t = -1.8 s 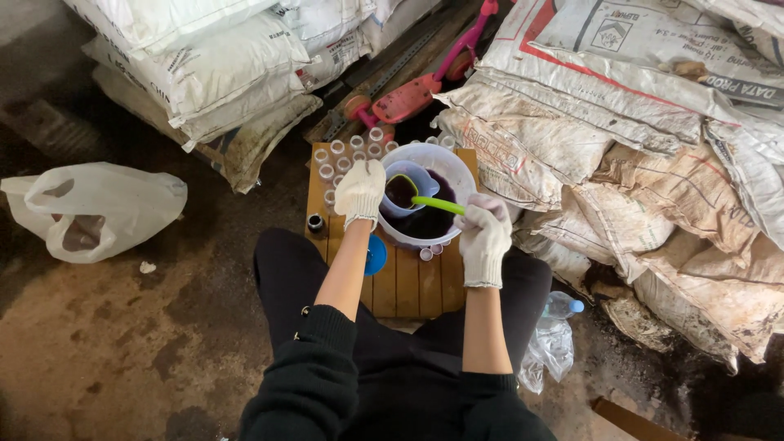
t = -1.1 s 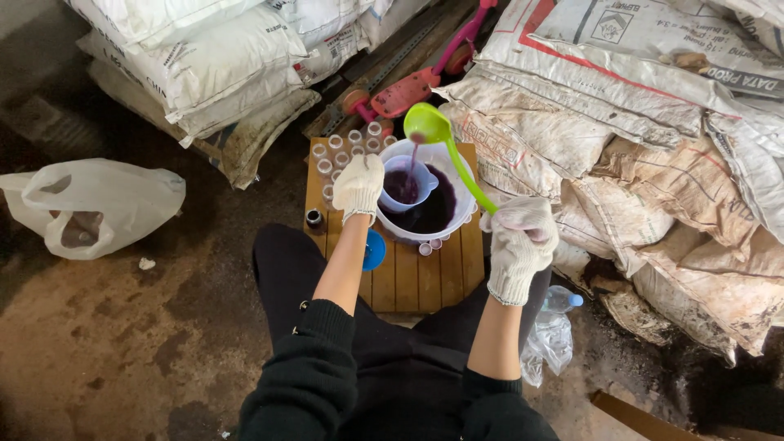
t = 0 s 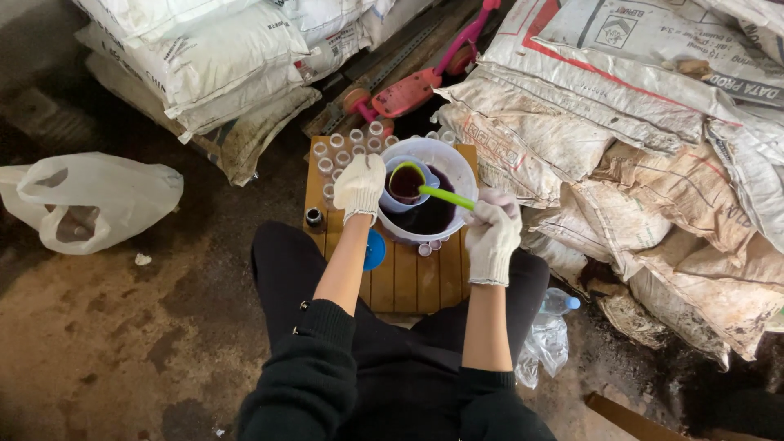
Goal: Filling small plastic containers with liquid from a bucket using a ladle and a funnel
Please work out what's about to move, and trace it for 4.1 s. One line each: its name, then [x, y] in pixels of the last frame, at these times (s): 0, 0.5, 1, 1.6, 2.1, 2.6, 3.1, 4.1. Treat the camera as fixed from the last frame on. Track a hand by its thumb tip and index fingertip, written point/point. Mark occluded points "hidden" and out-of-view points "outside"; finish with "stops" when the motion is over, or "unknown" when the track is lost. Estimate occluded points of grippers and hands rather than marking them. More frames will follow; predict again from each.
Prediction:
green plastic ladle: [429, 191] [462, 147] [445, 163] [416, 191] [427, 192] [461, 151] [475, 143] [418, 199]
left hand: [375, 161]/[368, 166] [368, 159]/[369, 176] [371, 158]/[371, 173] [371, 161]/[369, 172] [369, 163]/[365, 171] [369, 159]/[368, 171] [370, 156]/[370, 169] [356, 189]/[342, 191]
right hand: [479, 205]/[501, 208] [511, 222]/[536, 229] [483, 221]/[495, 218] [436, 222]/[435, 207] [475, 208]/[496, 202] [506, 218]/[528, 218] [511, 214]/[534, 227] [453, 213]/[459, 204]

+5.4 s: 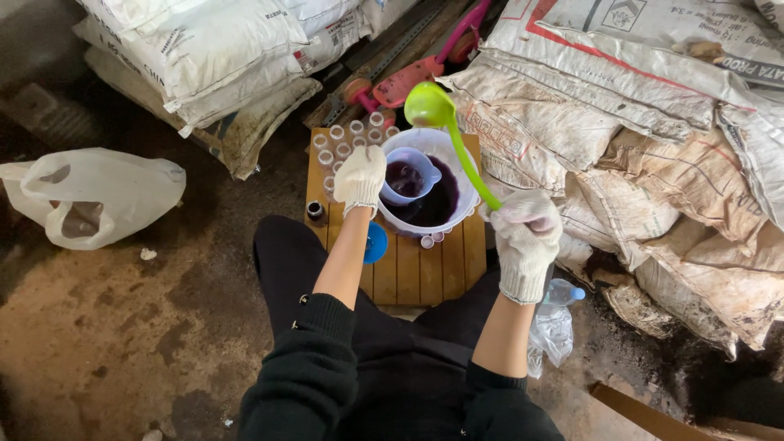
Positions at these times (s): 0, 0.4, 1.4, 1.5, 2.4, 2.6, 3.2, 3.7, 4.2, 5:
green plastic ladle: [454, 135] [436, 174] [431, 187] [434, 181] [434, 193] [436, 192] [447, 177] [434, 188] [431, 190] [448, 171]
right hand: [485, 223]/[504, 222] [456, 220]/[464, 209] [472, 192]/[478, 199] [480, 192]/[485, 199] [449, 189]/[449, 186] [467, 177]/[469, 178] [472, 186]/[478, 196] [439, 192]/[443, 185] [449, 177]/[451, 177] [476, 180]/[481, 188]

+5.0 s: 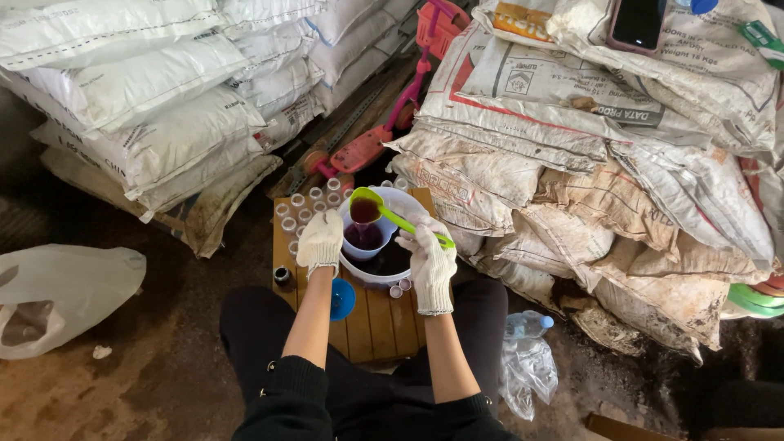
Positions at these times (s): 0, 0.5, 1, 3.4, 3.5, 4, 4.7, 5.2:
green plastic ladle: [394, 218] [397, 215] [381, 236] [387, 235] [391, 228] [392, 200] [373, 238] [385, 227]
left hand: [333, 223]/[329, 222] [303, 236]/[300, 221] [330, 214]/[328, 221] stops
right hand: [420, 223]/[425, 229] [418, 235]/[423, 233] [389, 236]/[392, 229] [428, 230]/[432, 230] [433, 227]/[437, 229] [434, 230]/[440, 232] [389, 244]/[390, 235] [421, 228]/[430, 234]

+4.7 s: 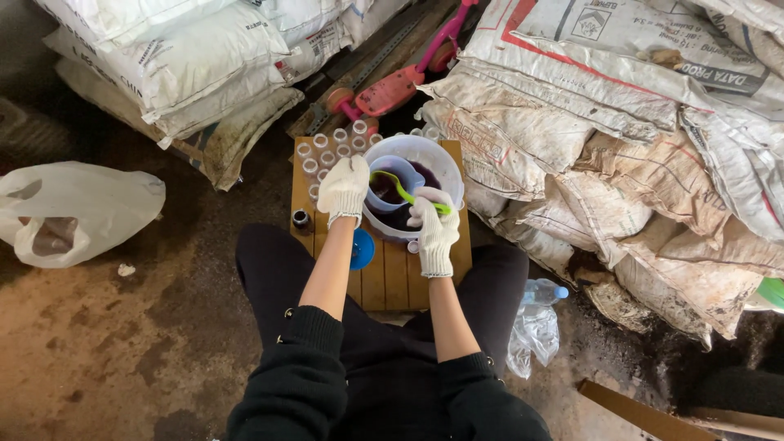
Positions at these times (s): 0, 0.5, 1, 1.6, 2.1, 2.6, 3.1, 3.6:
green plastic ladle: [402, 192] [419, 183] [436, 142] [402, 184] [405, 201] [426, 169] [449, 134] [424, 178]
right hand: [418, 200]/[420, 191] [459, 187]/[468, 195] [464, 197]/[476, 198] [421, 198]/[425, 186] [445, 191]/[449, 197] [477, 180]/[479, 193] [503, 189]/[504, 199] [453, 188]/[459, 198]

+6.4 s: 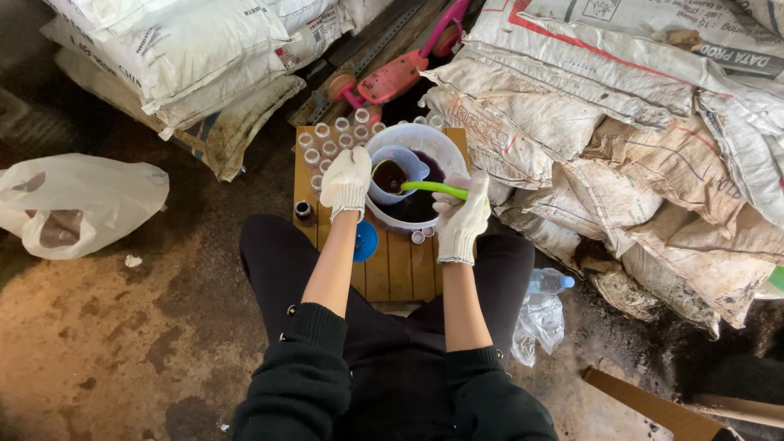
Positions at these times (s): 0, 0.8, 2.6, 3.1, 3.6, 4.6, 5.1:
green plastic ladle: [416, 186] [437, 135] [436, 164] [427, 165] [418, 188] [431, 146] [431, 152]
left hand: [363, 153]/[359, 163] [353, 153]/[352, 163] [356, 158]/[353, 161] [357, 156]/[356, 161] [362, 151]/[358, 164] [361, 154]/[356, 164] [342, 175]/[340, 172]
right hand: [489, 172]/[458, 179] [527, 176]/[490, 188] [476, 172]/[481, 178] [465, 182]/[470, 190] [442, 178]/[444, 177] [488, 179]/[486, 180] [483, 187]/[487, 193]

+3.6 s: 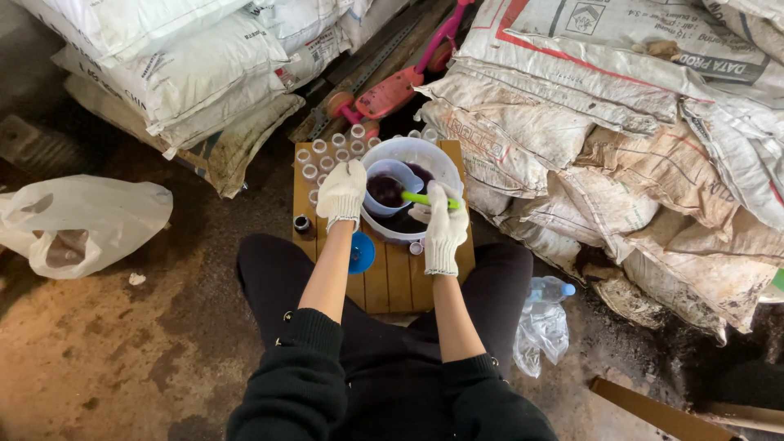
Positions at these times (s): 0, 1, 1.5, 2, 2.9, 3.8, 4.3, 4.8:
green plastic ladle: [410, 196] [419, 154] [421, 159] [402, 188] [419, 179] [424, 162] [404, 187] [415, 198]
left hand: [355, 161]/[352, 175] [354, 165]/[350, 174] [338, 186]/[336, 183] [357, 167]/[352, 175] [353, 174]/[348, 171] [353, 174]/[347, 169] [356, 170]/[349, 172] [358, 171]/[354, 178]
right hand: [433, 185]/[435, 184] [476, 184]/[474, 185] [473, 192]/[476, 198] [421, 190]/[424, 180] [471, 179]/[470, 185] [472, 194]/[479, 202] [429, 198]/[425, 195] [466, 184]/[463, 191]

